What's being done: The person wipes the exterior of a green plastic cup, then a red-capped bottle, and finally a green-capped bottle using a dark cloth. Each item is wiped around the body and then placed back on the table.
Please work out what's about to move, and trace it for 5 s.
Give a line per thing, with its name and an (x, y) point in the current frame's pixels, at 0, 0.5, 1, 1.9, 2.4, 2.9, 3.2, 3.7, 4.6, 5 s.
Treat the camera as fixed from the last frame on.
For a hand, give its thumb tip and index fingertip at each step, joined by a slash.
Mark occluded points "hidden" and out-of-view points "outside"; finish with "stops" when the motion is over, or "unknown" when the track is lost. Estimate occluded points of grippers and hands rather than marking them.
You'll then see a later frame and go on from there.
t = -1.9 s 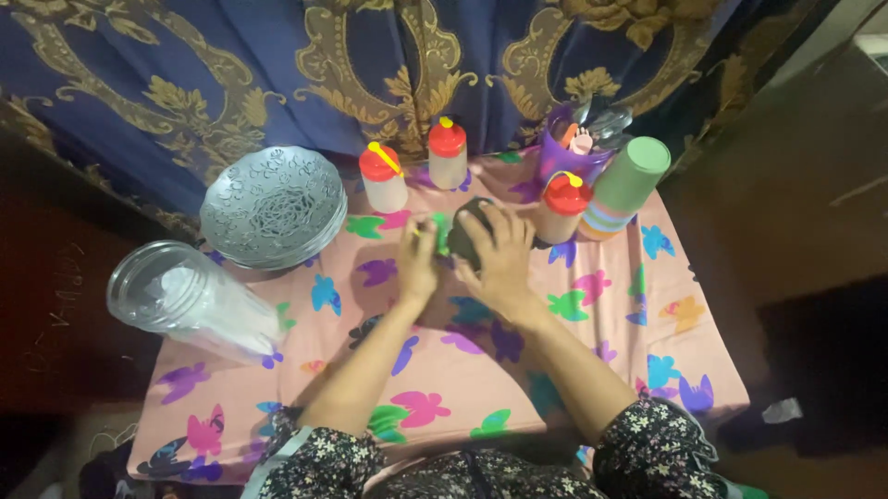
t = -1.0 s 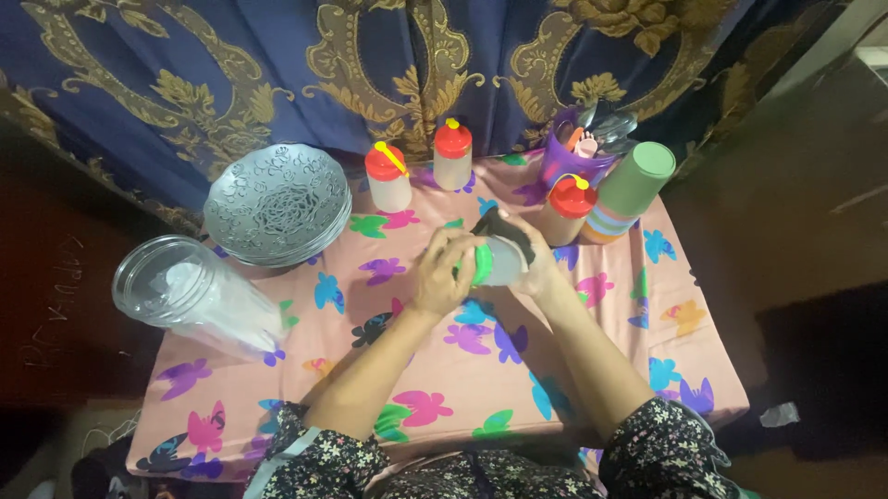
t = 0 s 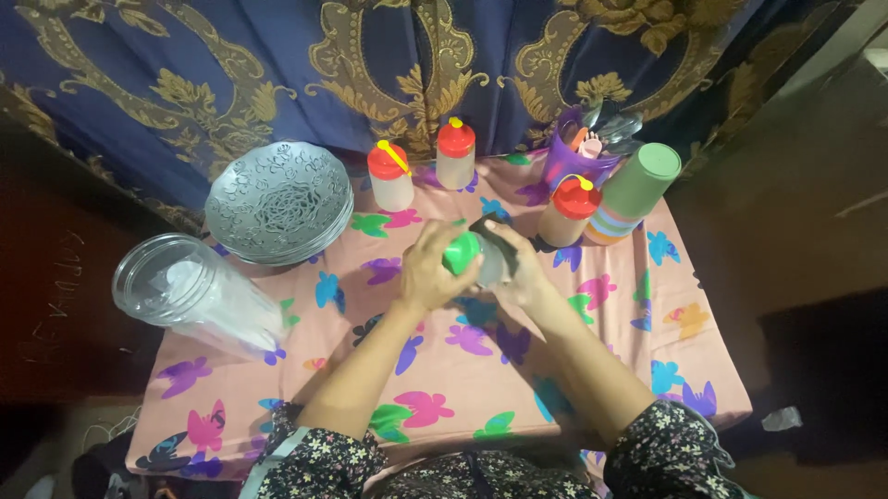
translucent squeeze bottle with green cap: (473, 256) (453, 239) (441, 246) (449, 236) (440, 234) (464, 254) (453, 247) (454, 237) (469, 261) (463, 255)
dark cloth: (499, 244) (487, 245) (463, 255) (476, 251) (469, 245) (492, 244) (486, 259) (490, 247) (501, 257) (497, 258)
left hand: (482, 257)/(465, 226) (449, 220)/(445, 219) (446, 219)/(439, 235) (440, 222)/(437, 208) (423, 206)/(427, 221) (475, 249)/(457, 227) (456, 249)/(447, 222) (425, 212)/(437, 223) (481, 259)/(466, 234) (466, 244)/(459, 225)
right hand: (495, 220)/(489, 230) (462, 245)/(484, 211) (441, 281)/(446, 245) (439, 281)/(464, 225) (457, 272)/(472, 209) (467, 229)/(474, 220) (465, 276)/(467, 264) (476, 262)/(488, 214) (467, 236)/(472, 221) (480, 294)/(467, 232)

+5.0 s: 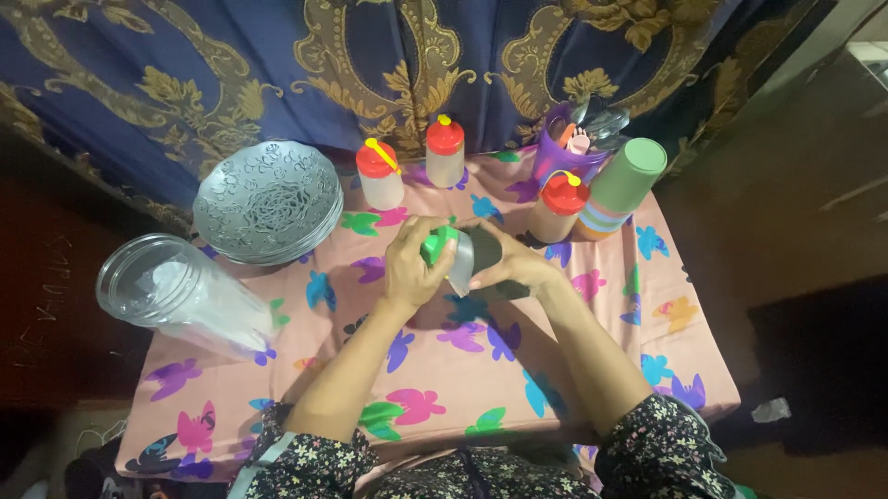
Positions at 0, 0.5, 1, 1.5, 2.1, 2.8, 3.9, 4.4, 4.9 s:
translucent squeeze bottle with green cap: (452, 252) (441, 240) (429, 224) (441, 241) (486, 246) (482, 256) (482, 237) stops
dark cloth: (487, 255) (481, 250) (511, 236) (463, 270) (509, 232) (527, 232) (536, 228) (516, 231) (555, 220)
left hand: (456, 241)/(448, 223) (421, 216)/(423, 222) (399, 200)/(403, 201) (451, 229)/(434, 219) (496, 274)/(482, 215) (500, 269)/(471, 235) (457, 229)/(455, 224) (483, 267)/(490, 236) (493, 258)/(459, 219)
right hand: (471, 291)/(457, 230) (455, 274)/(473, 219) (494, 214)/(515, 202) (468, 229)/(465, 224) (527, 202)/(515, 200) (515, 200)/(527, 216) (543, 187)/(540, 210) (523, 193)/(531, 193) (547, 203)/(559, 202)

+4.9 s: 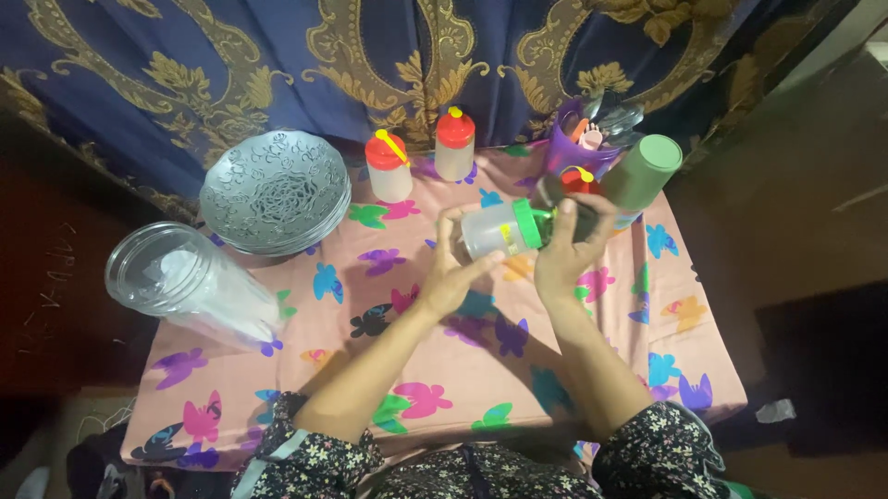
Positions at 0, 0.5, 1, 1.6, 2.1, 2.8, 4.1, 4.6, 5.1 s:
translucent squeeze bottle with green cap: (501, 229) (487, 248) (508, 242) (473, 233) (470, 246) (472, 250) (481, 227) (463, 227) (497, 253)
dark cloth: (570, 216) (510, 233) (540, 218) (537, 221) (496, 232) (500, 245) (517, 227) (496, 234) (514, 235)
left hand: (505, 253)/(472, 213) (503, 277)/(487, 218) (506, 273)/(498, 237) (485, 249)/(463, 216) (488, 252)/(461, 218) (481, 259)/(457, 224) (482, 234)/(450, 200) (477, 230)/(459, 208) (510, 272)/(499, 230)
right hand: (564, 199)/(575, 199) (508, 211)/(497, 210) (543, 180)/(532, 190) (543, 209)/(563, 184) (510, 215)/(497, 206) (500, 213)/(478, 224) (525, 198)/(504, 205) (483, 236)/(489, 202) (507, 204)/(494, 221)

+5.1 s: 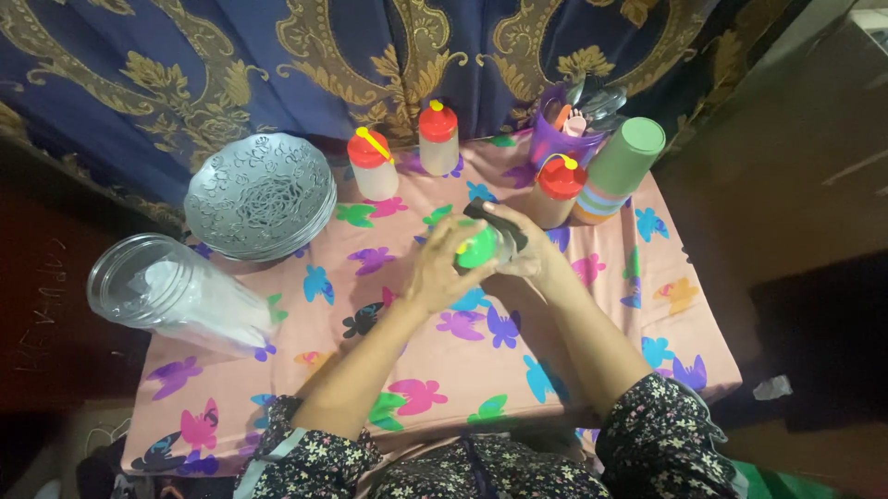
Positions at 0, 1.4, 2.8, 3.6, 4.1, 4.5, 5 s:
translucent squeeze bottle with green cap: (483, 247) (428, 224) (419, 235) (436, 231) (454, 256) (457, 257) (426, 238)
dark cloth: (501, 229) (468, 237) (442, 251) (470, 244) (487, 234) (485, 237) (467, 238)
left hand: (497, 265)/(484, 224) (437, 213)/(418, 210) (426, 202)/(422, 221) (445, 227)/(415, 210) (469, 269)/(445, 229) (451, 213)/(453, 220) (443, 223)/(422, 224)
right hand: (492, 197)/(481, 215) (439, 260)/(461, 211) (429, 265)/(421, 266) (458, 259)/(461, 268) (474, 215)/(461, 232) (464, 245)/(470, 222) (453, 235)/(457, 211)

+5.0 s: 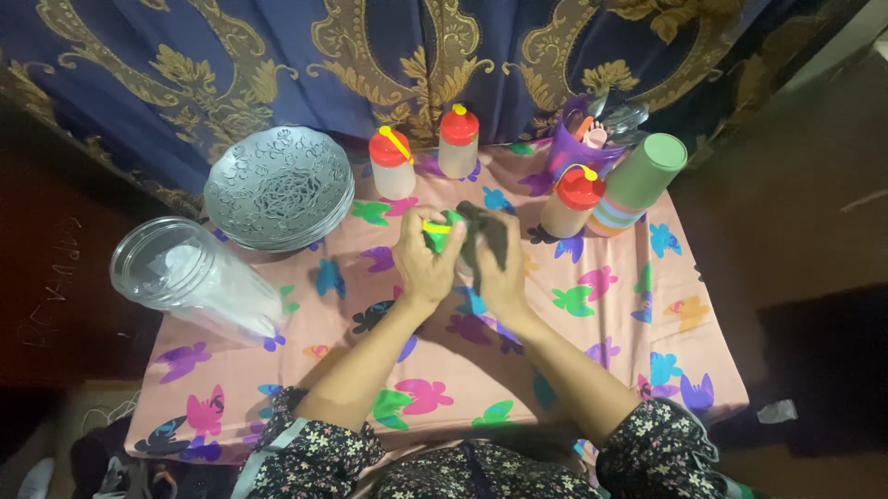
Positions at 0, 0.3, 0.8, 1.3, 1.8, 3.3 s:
translucent squeeze bottle with green cap: (444, 237) (483, 266) (447, 231) (474, 248) (446, 230) (521, 188)
dark cloth: (486, 240) (502, 246) (471, 245) (502, 225) (470, 240) (569, 216)
left hand: (463, 223)/(441, 223) (497, 277)/(475, 256) (437, 206)/(426, 211) (471, 228)/(454, 225) (449, 214)/(439, 215) (530, 186)/(523, 150)
right hand: (472, 235)/(477, 212) (483, 219)/(474, 235) (449, 268)/(464, 228) (491, 213)/(495, 209) (454, 251)/(468, 220) (555, 212)/(567, 197)

